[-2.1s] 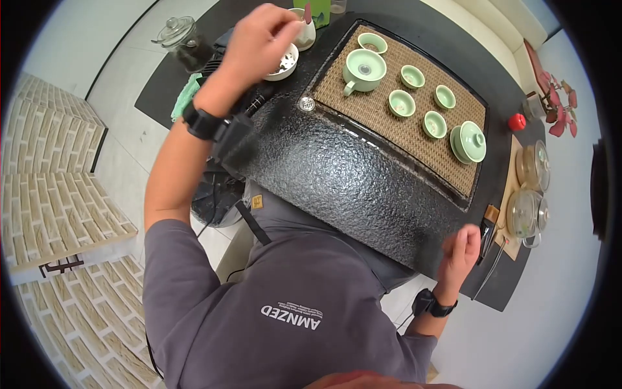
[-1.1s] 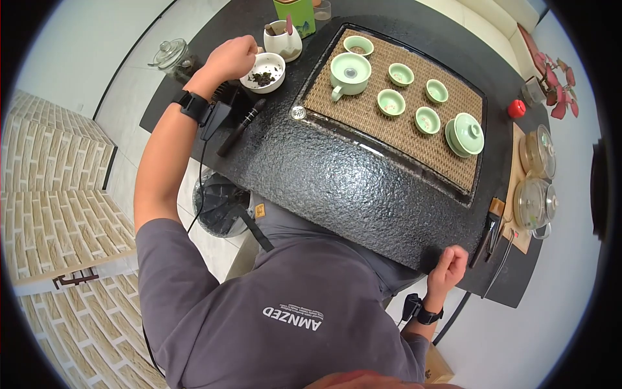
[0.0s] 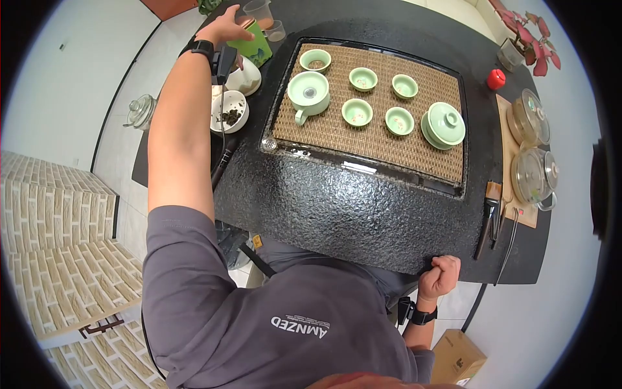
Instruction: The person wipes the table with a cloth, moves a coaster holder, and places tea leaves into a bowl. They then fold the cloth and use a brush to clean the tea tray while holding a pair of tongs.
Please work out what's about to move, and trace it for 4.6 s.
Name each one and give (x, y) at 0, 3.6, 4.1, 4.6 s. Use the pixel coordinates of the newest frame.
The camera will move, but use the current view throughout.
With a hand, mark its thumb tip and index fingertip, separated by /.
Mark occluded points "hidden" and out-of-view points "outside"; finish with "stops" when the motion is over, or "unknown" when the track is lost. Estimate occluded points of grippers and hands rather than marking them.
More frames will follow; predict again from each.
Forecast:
left hand: (247, 35)/(236, 6) (260, 28)/(225, 8) (238, 82)/(224, 48) (241, 81)/(235, 60)

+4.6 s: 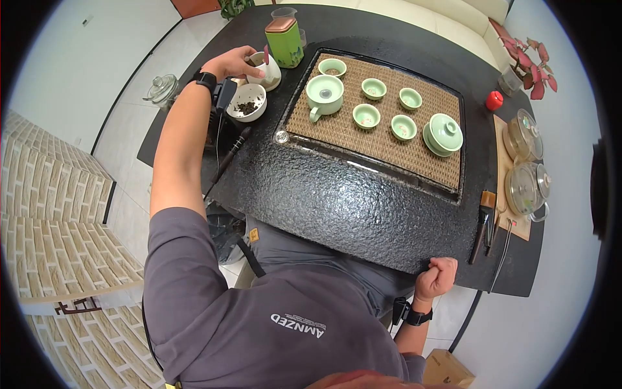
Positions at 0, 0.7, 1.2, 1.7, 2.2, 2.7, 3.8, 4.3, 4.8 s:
white ceramic utensil holder: (265, 71) (274, 68) stops
white bowl of tea leaves: (247, 102) (247, 102) (247, 102) (247, 102) (247, 102) (250, 102) (262, 99) stops
left hand: (265, 75)/(260, 57) (277, 70)/(269, 52) (266, 82)/(247, 63) (279, 67)/(265, 52) (269, 81)/(253, 61) (251, 121)/(250, 75) (247, 103)/(247, 87) (220, 162)/(217, 162) (230, 166)/(223, 166)

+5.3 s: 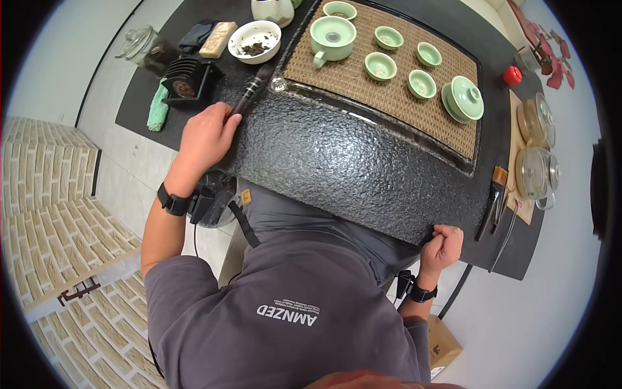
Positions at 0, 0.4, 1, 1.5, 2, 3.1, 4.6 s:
flat brush with golden bristles: (492, 202) (492, 202) (492, 202) (494, 199) (485, 188) stops
wooden-handled metal spoon: (502, 210) (502, 210) (502, 210) (502, 210) (502, 210) (507, 198) (502, 210)
left hand: (238, 117)/(227, 116) (237, 116)/(229, 114) (239, 118)/(229, 122) (238, 119)/(229, 121) (235, 120)/(228, 120) (238, 121)/(230, 120) (226, 119)/(219, 133)
right hand: (444, 233)/(439, 228) (444, 231)/(438, 228) (495, 226)/(493, 222) (491, 213)/(495, 220) (483, 200)/(486, 208) (492, 196)/(500, 200) (509, 230)/(510, 237)

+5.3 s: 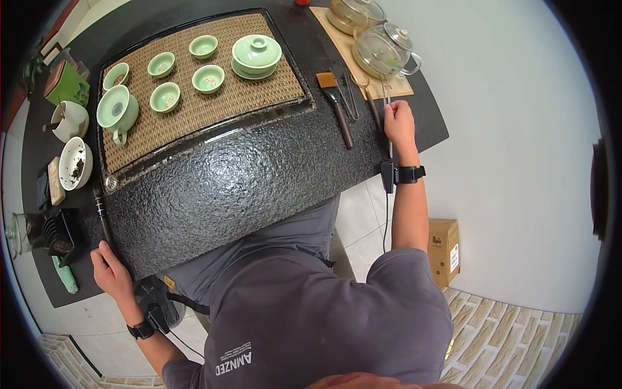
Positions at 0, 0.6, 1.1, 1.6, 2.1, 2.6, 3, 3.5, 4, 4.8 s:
round dark tea brush: (102, 215) (102, 215) (102, 214) (102, 214) (102, 214) (102, 213) (103, 213) (99, 219) (101, 224) (80, 210)
short metal tea tongs: (350, 96) (350, 96) (350, 96) (350, 96) (350, 96) (350, 96) (330, 87) (218, 141) (144, 241) (178, 273)
wooden-handled metal spoon: (372, 107) (366, 96) (352, 92) stops
long metal tongs: (388, 109) (378, 100) (364, 94) (374, 93) (366, 100) (353, 107) stops
left hand: (102, 244)/(108, 256) (103, 243)/(108, 254) (103, 243)/(108, 253) (103, 243)/(109, 253) (104, 243)/(109, 251) (104, 242)/(108, 251) (104, 243)/(108, 251) (105, 241)/(105, 252) (109, 241)/(104, 249) (84, 223)/(77, 213)
right hand: (385, 105)/(393, 108) (365, 101)/(375, 104) (353, 97)/(361, 100) (367, 88)/(374, 86) (360, 95)/(367, 91) (344, 98)/(351, 90) (339, 96)/(347, 80) (353, 92)/(344, 68) (318, 161)/(318, 144) (355, 170)/(338, 150)

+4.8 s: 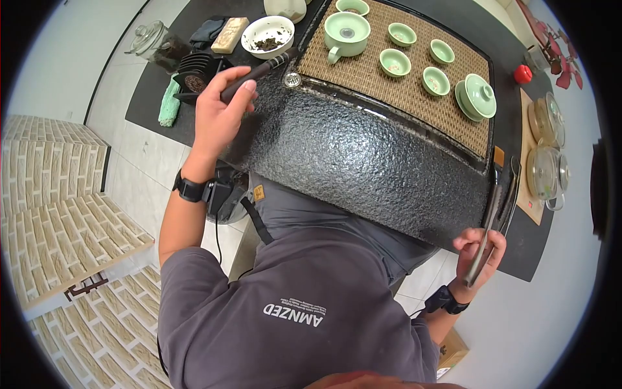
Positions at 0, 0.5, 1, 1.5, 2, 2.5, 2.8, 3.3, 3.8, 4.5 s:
round dark tea brush: (259, 72) (290, 27) (299, 29) (303, 31) (289, 31) (272, 59) (270, 60) (270, 50) (268, 47) (247, 68)
short metal tea tongs: (485, 236) (466, 232) (463, 225) (461, 225) (459, 224) (459, 224) (457, 225) (457, 222) stops
left hand: (254, 85)/(251, 72) (297, 32)/(294, 21) (306, 32)/(295, 28) (312, 33)/(301, 26) (301, 37)/(292, 32) (287, 58)/(287, 49) (284, 58)/(282, 47) (286, 53)/(284, 48) (280, 54)/(279, 53) (262, 64)/(254, 64)
right hand: (491, 248)/(490, 224) (482, 246)/(473, 214) (454, 228)/(470, 207) unknown

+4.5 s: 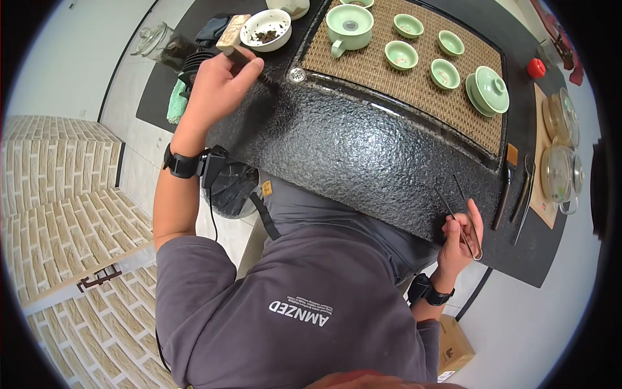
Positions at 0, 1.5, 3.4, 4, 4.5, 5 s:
round dark tea brush: (247, 65) (255, 100) (352, 76) (366, 73) (360, 56) (343, 55)
left hand: (261, 61)/(254, 61) (245, 92)/(250, 95) (366, 76)/(355, 74) (381, 79)/(372, 72) (379, 64)/(353, 62) (362, 62)/(333, 62)

